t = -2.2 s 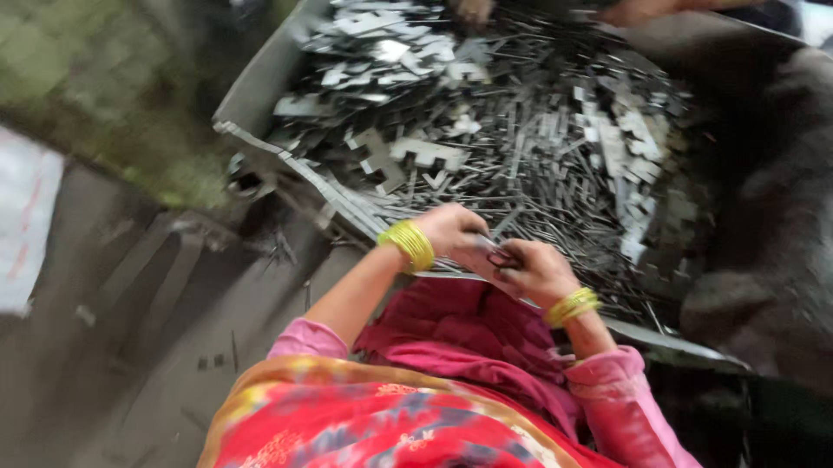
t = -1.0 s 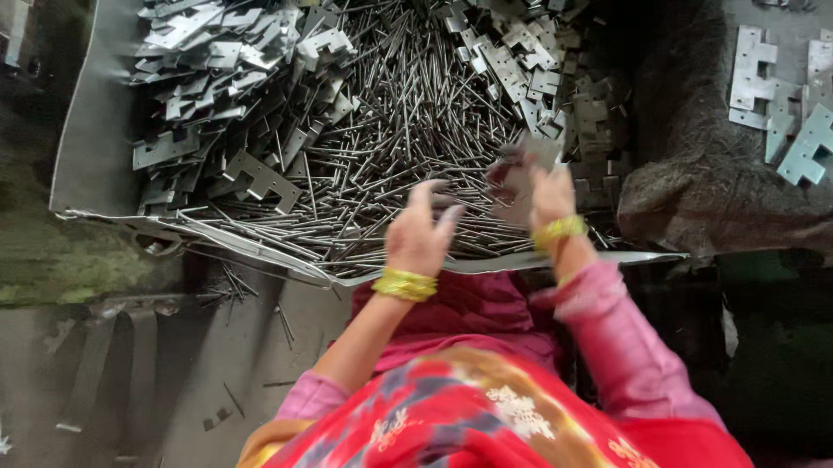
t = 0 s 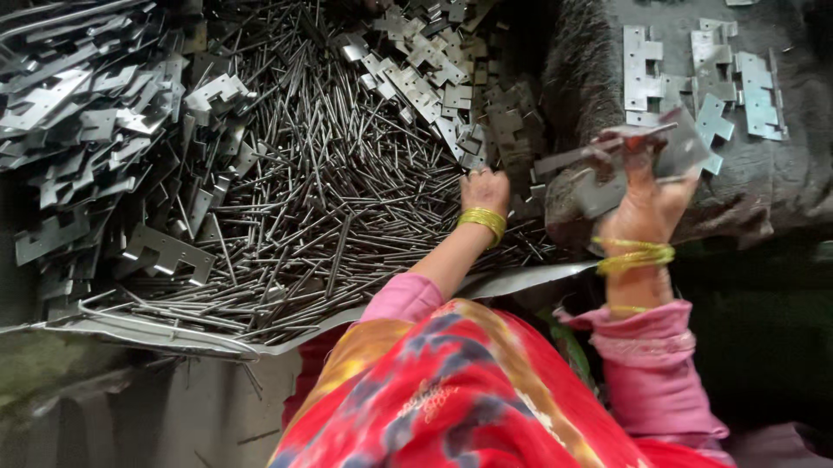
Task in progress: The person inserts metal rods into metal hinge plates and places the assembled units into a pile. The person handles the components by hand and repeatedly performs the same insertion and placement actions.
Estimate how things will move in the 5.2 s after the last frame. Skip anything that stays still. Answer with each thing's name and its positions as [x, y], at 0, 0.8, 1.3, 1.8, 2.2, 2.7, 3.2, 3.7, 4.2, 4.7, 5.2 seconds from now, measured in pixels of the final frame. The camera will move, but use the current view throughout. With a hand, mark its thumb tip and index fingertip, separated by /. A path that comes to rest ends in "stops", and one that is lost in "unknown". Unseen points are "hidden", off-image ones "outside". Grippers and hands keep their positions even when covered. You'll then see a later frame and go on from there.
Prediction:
notched metal hinge plate: [644, 162] [590, 247] [420, 257] [285, 322] [438, 196] [651, 45] [606, 74] [606, 74] hidden hidden hidden
thin metal rod: [605, 147] [582, 231] [441, 213] [352, 228] [457, 180] hidden hidden hidden hidden hidden hidden
metal hinge plate with knuckles: hidden [478, 134] [403, 262] [281, 319] [433, 194] [648, 43] [604, 71] [604, 71] hidden hidden hidden
notched metal hinge plate: hidden hidden hidden hidden hidden hidden [459, 206] [394, 181] [456, 165] [559, 225] [468, 237]
thin metal rod: hidden hidden hidden hidden hidden hidden hidden hidden [416, 191] [538, 239] [459, 247]
metal hinge plate with knuckles: hidden hidden hidden hidden hidden hidden hidden hidden hidden [469, 142] [348, 237]
left hand: [496, 185]/[496, 183] [479, 164]/[480, 166] [439, 282]/[444, 256] [336, 281]/[340, 268] [245, 233]/[223, 238] [251, 233]/[230, 224] [372, 288]/[364, 270] [322, 292]/[320, 290] [353, 248]/[347, 247] [461, 152]/[454, 146] [351, 265]/[351, 247]
right hand: [634, 139]/[654, 118] [588, 216]/[592, 197] [459, 207]/[433, 203] [362, 267]/[349, 233] [470, 200]/[471, 183] [656, 64]/[697, 57] [450, 193]/[438, 185] [404, 184]/[405, 185] [450, 187]/[468, 182] [575, 192]/[557, 189] [456, 224]/[449, 214]

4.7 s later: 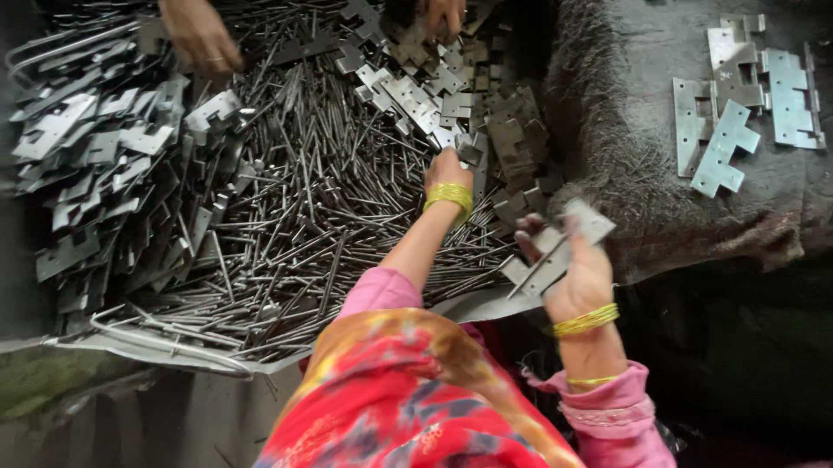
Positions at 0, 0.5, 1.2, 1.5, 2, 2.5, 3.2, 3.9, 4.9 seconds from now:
notched metal hinge plate: [561, 251] [463, 273] [461, 243] [446, 255] [373, 277] [387, 287] [410, 278] [645, 62] [650, 85]
thin metal rod: [539, 265] [457, 273] [457, 245] [457, 260] [376, 261] hidden hidden hidden hidden
metal hinge plate with knuckles: [472, 156] [339, 275] [394, 273] [417, 272] [362, 285] [383, 288] [408, 278] [640, 61] [645, 86]
bunch of metal hinge plates: hidden hidden hidden hidden hidden hidden [146, 169] [294, 233] [242, 275]
left hand: [463, 166]/[457, 160] [347, 294]/[346, 275] [355, 258]/[362, 243] [407, 240]/[405, 233] [377, 306]/[376, 289] [249, 227]/[248, 225] [140, 167]/[144, 185] [302, 263]/[304, 244] [398, 307]/[408, 299]
right hand: [578, 216]/[559, 212] [454, 250]/[447, 239] [460, 229]/[454, 219] [464, 224]/[444, 217] [388, 261]/[386, 234] [412, 288]/[409, 276] [427, 288]/[426, 272] [635, 72]/[683, 58] [473, 181]/[466, 156]

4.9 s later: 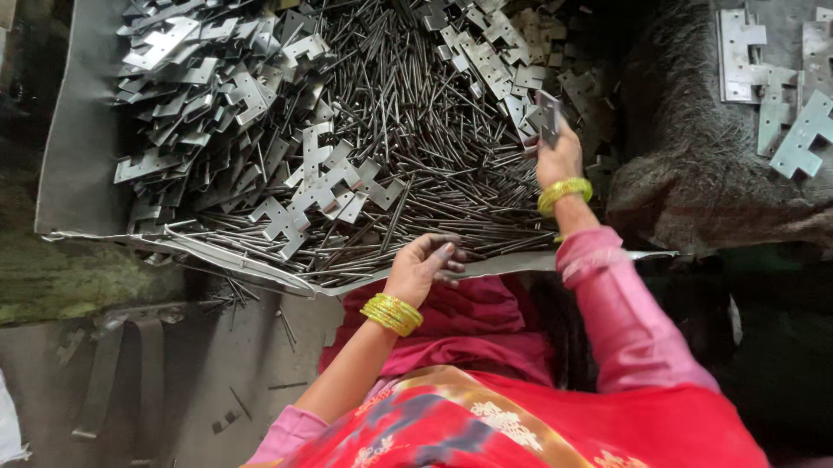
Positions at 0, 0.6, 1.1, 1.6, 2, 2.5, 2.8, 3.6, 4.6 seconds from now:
notched metal hinge plate: [547, 117] [515, 152] [530, 149] [548, 146] [578, 186] [507, 224] [506, 219] [688, 75] [753, 67]
thin metal rod: hidden hidden hidden hidden [560, 190] [492, 222] [483, 218] hidden hidden
metal hinge plate with knuckles: hidden hidden [488, 86] [417, 151] [430, 200] [473, 221] [497, 218] [680, 74] [746, 67]
metal hinge plate with knuckles: hidden hidden hidden [444, 150] [435, 157] [423, 165] stops
left hand: [450, 245]/[458, 240] [480, 197]/[467, 198] [513, 113]/[509, 118] [408, 150]/[398, 141] [409, 202]/[407, 194] [453, 219]/[452, 210] [481, 236]/[463, 225] [318, 192]/[305, 194] [410, 183]/[406, 180]
right hand: [538, 137]/[535, 112] [532, 158]/[531, 157] [484, 167]/[483, 162] [574, 162]/[576, 162] [588, 168]/[570, 165] [501, 203]/[491, 195] [504, 205]/[487, 197] [677, 99]/[715, 95] [528, 184]/[534, 179]

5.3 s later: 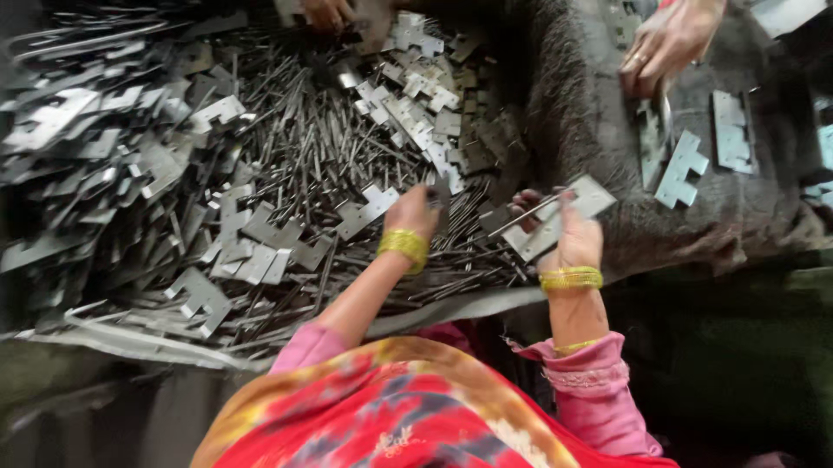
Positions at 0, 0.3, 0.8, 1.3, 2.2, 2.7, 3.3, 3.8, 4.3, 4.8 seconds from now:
notched metal hinge plate: [560, 218] [461, 250] [425, 298] [355, 325] [584, 127] [584, 127] [584, 127] [584, 127] hidden hidden
thin metal rod: [527, 214] [455, 247] [444, 287] hidden hidden hidden hidden hidden hidden hidden
metal hinge plate with knuckles: [439, 202] [354, 277] [416, 291] [351, 325] [581, 126] [581, 126] [581, 126] [581, 126] hidden hidden
notched metal hinge plate: hidden hidden hidden hidden [371, 269] [425, 165] [442, 224] [518, 243] [576, 324] [516, 294]
thin metal rod: hidden hidden hidden hidden hidden hidden hidden hidden [579, 318] [502, 292]
metal hinge plate with knuckles: hidden hidden hidden hidden hidden hidden hidden hidden [485, 186] [384, 223]
left hand: [435, 211]/[429, 200] [373, 271]/[371, 256] [420, 250]/[411, 236] [357, 312]/[361, 297] [347, 235]/[346, 229] [294, 265]/[294, 256] [384, 244]/[403, 221] [418, 236]/[420, 232] [477, 214]/[471, 198] [377, 232]/[365, 230]
right hand: [564, 192]/[555, 187] [455, 229]/[449, 223] [452, 247]/[423, 243] [384, 303]/[369, 274] [426, 234]/[418, 206] [407, 174]/[419, 175] [459, 193]/[412, 224] [561, 219]/[544, 203] [606, 303]/[590, 275] [530, 278]/[506, 264]

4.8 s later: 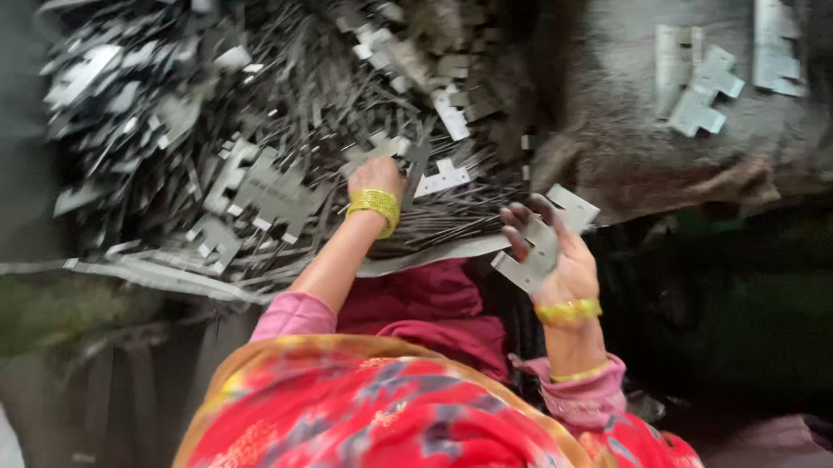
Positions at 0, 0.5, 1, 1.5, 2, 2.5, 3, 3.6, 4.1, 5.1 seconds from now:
notched metal hinge plate: [545, 238] [475, 209] [471, 202] [450, 208] [684, 39] [709, 19] [709, 19] [709, 19] hidden hidden
thin metal rod: [530, 235] [463, 212] [458, 201] [461, 197] hidden hidden hidden hidden hidden hidden
metal hinge plate with knuckles: [414, 166] [426, 167] [440, 167] [443, 196] [676, 40] [701, 21] [701, 21] [701, 21] hidden hidden
left hand: [406, 174]/[394, 172] [400, 146]/[402, 145] [421, 173]/[405, 157] [424, 224]/[429, 203] [561, 365]/[559, 351] [680, 429]/[720, 410] [485, 328]/[503, 301] [437, 290]/[437, 276] [349, 223]/[339, 217] [370, 221]/[364, 225]
right hand: [561, 219]/[536, 204] [473, 185]/[461, 177] [482, 172]/[462, 166] [457, 212]/[466, 177] [665, 57]/[717, 35] [605, 108]/[632, 79] [732, 101]/[810, 80] [728, 76]/[821, 39] [389, 138]/[394, 124] [443, 169]/[441, 164]

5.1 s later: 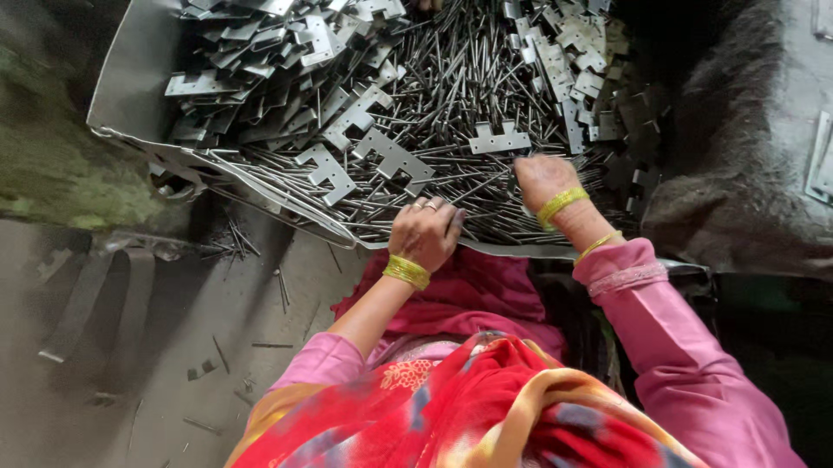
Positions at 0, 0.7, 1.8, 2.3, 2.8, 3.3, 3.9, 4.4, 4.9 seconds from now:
metal hinge plate with knuckles: [500, 139] [500, 139] [460, 199] [486, 176] [514, 196] [663, 116] [796, 137] stops
notched metal hinge plate: [523, 175] [551, 195] [601, 155] [549, 187] [535, 193] [672, 117] [802, 138] stops
thin metal rod: hidden hidden hidden [537, 191] [513, 180] hidden hidden hidden hidden
notched metal hinge plate: [393, 159] [393, 159] [393, 159] [393, 159] [393, 159] [362, 162] [583, 198] [576, 167] [585, 207]
left hand: [463, 211]/[452, 214] [535, 169]/[536, 161] [439, 197]/[437, 184] [462, 181]/[459, 168] [506, 201]/[502, 182] [386, 181]/[369, 154] [536, 235]/[554, 213] [506, 192]/[507, 194] [548, 161]/[547, 169]
right hand: [524, 178]/[522, 173] [571, 166]/[547, 172] [597, 157]/[595, 157] [555, 165]/[544, 164] [528, 175]/[535, 159] [683, 133]/[690, 130] [584, 177]/[567, 169] [567, 155]/[572, 154] [581, 190]/[576, 187]

